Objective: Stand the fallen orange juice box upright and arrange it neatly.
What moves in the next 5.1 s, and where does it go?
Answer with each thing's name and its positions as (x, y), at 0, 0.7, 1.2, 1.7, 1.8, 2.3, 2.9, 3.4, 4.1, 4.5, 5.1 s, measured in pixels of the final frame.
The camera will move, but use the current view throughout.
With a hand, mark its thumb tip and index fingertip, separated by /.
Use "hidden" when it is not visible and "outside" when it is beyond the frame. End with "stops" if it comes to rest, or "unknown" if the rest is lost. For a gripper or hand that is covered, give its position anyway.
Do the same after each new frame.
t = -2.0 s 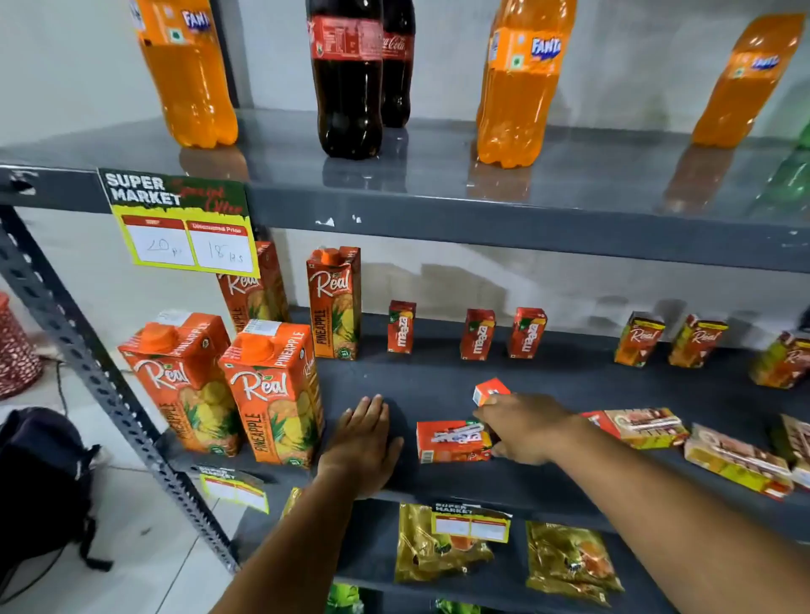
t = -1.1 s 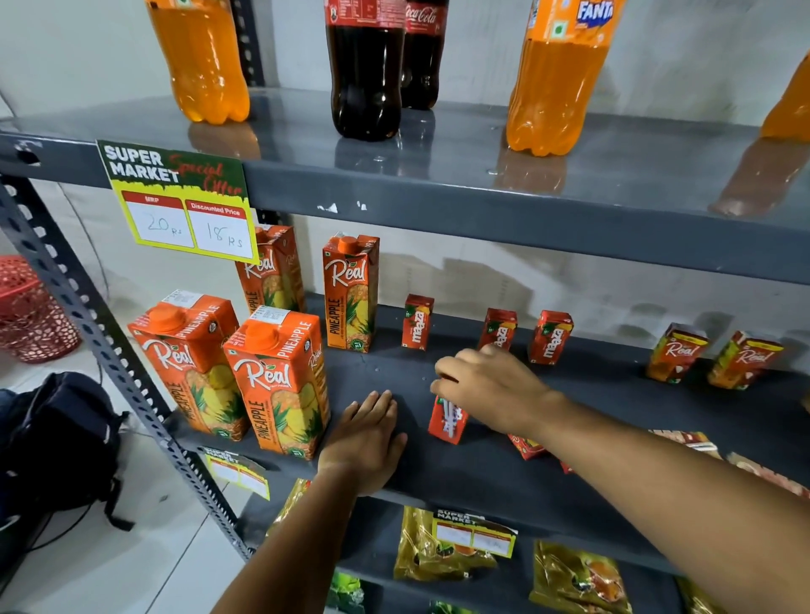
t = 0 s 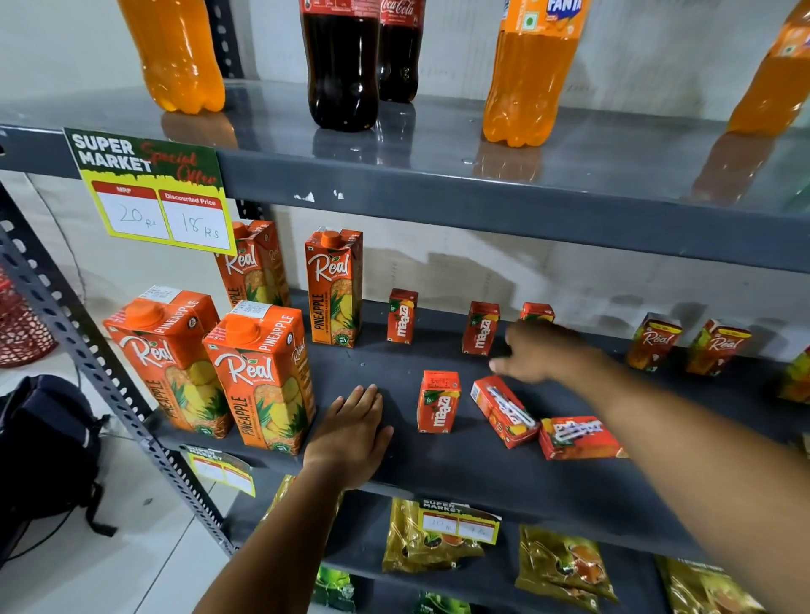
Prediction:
small orange Maaza juice box: (580, 438) (580, 438) (580, 438) (580, 438) (580, 438) (585, 439) (580, 416) (578, 412) (570, 415) stops
right hand: (485, 366)/(512, 354) (522, 390)/(486, 370) (514, 398)/(484, 370) (500, 350)/(525, 334) (543, 373)/(543, 334) (599, 456)/(582, 414) (584, 391)/(544, 371) (592, 393)/(548, 364) (547, 377)/(589, 386) (545, 370)/(592, 389) (572, 398)/(568, 377)

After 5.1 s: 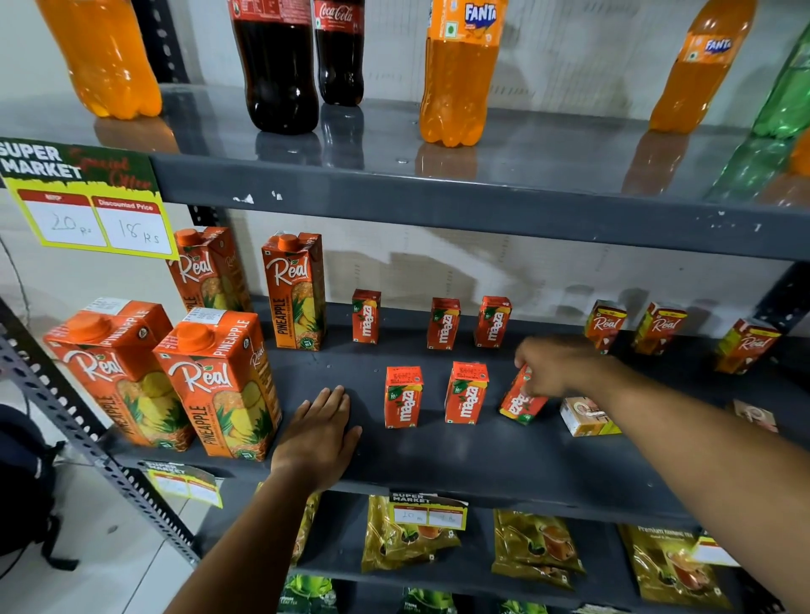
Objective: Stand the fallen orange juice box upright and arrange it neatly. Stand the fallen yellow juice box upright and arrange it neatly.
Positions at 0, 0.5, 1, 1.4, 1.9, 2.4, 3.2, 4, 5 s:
small orange Maaza juice box: (523, 396) (519, 381) (509, 388) stops
small yellow Real juice box: (589, 417) (589, 417) (589, 417) (631, 436) (683, 426) (665, 409) (621, 393) stops
small yellow Real juice box: (675, 440) (675, 440) (675, 440) (675, 440) (675, 440) (675, 440) (675, 440) (785, 433) (679, 396)
left hand: (359, 423)/(346, 387) (359, 423)/(346, 388) (357, 423)/(346, 387) (365, 450)/(357, 425) (585, 479)/(549, 429) stops
right hand: (528, 383)/(524, 364) (512, 411)/(525, 384) (535, 415)/(537, 378) (600, 430)/(587, 391) (625, 416)/(611, 395) (645, 389)/(591, 368) (682, 419)/(678, 391) (715, 393)/(663, 376) (723, 364)/(744, 359)

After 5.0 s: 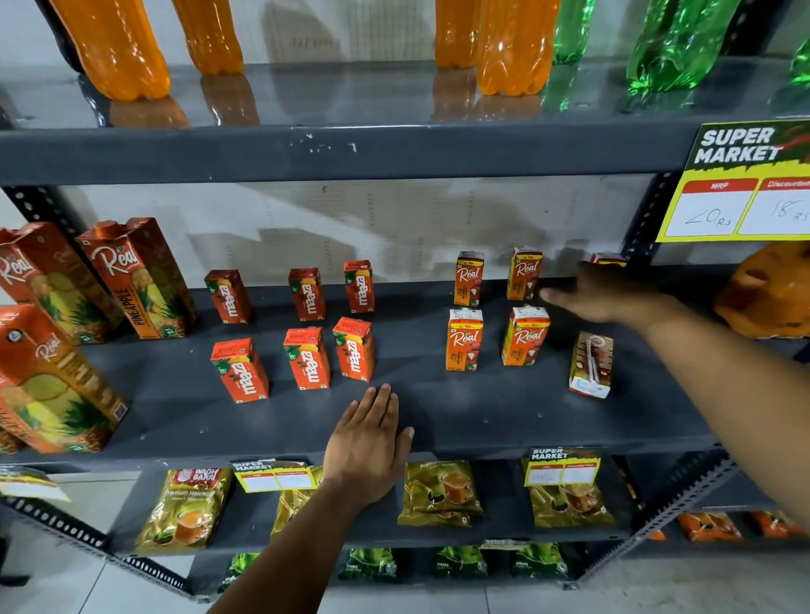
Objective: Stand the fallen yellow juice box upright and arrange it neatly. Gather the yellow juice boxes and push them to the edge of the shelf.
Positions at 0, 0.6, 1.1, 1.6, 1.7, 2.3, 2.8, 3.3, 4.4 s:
small yellow Real juice box: (463, 339) (463, 339) (463, 339) (463, 339) (463, 339) (463, 339) (463, 339) (477, 337) (535, 390)
small yellow Real juice box: (524, 335) (524, 335) (524, 335) (524, 335) (524, 335) (524, 335) (524, 335) (524, 335) (573, 391)
small yellow Real juice box: (591, 365) (594, 359) (604, 341) (596, 343) (597, 343) (596, 346) (593, 341) (569, 335) (611, 386)
left hand: (409, 427)/(392, 387) (410, 426)/(392, 390) (411, 426)/(392, 390) (411, 427)/(391, 390) (411, 428)/(392, 390) (411, 428)/(392, 388) (464, 401)/(421, 356) (489, 361)/(477, 337) (568, 429)/(530, 389)
right hand: (542, 299)/(574, 291) (563, 374)/(604, 379) (643, 339)/(598, 309) (628, 319)/(578, 305) (623, 320)/(579, 307) (591, 317)/(606, 310) (607, 372)/(601, 316) (562, 359)/(558, 330) (586, 426)/(584, 385)

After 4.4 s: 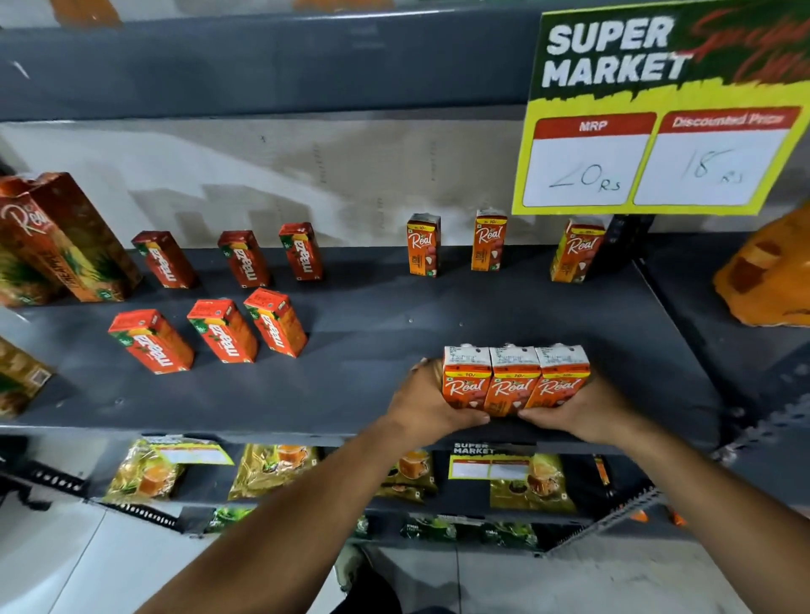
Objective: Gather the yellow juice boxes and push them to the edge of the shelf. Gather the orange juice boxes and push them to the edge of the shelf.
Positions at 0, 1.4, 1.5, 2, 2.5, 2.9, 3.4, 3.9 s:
small orange Maaza juice box: (151, 341) (151, 341) (151, 341) (151, 341) (191, 332) (165, 372) (151, 379) (155, 380)
small orange Maaza juice box: (223, 330) (223, 330) (223, 330) (223, 330) (226, 330) (201, 377) (189, 382) (192, 382)
small orange Maaza juice box: (276, 322) (276, 322) (276, 322) (276, 322) (267, 334) (245, 377) (234, 382) (236, 380)
small yellow Real juice box: (557, 376) (573, 393) stops
left hand: (493, 424)/(467, 374) (421, 443)/(384, 347) (346, 448)/(319, 378) (150, 369)/(124, 318) (207, 362)/(200, 331) (172, 405)/(183, 377) (158, 417)/(168, 384) (160, 425)/(152, 375)
right hand: (520, 419)/(522, 375) (581, 450)/(643, 377) (561, 490)/(590, 448) (254, 359)/(287, 294) (242, 369)/(238, 336) (209, 419)/(212, 382) (195, 427)/(200, 388) (194, 427)/(219, 385)

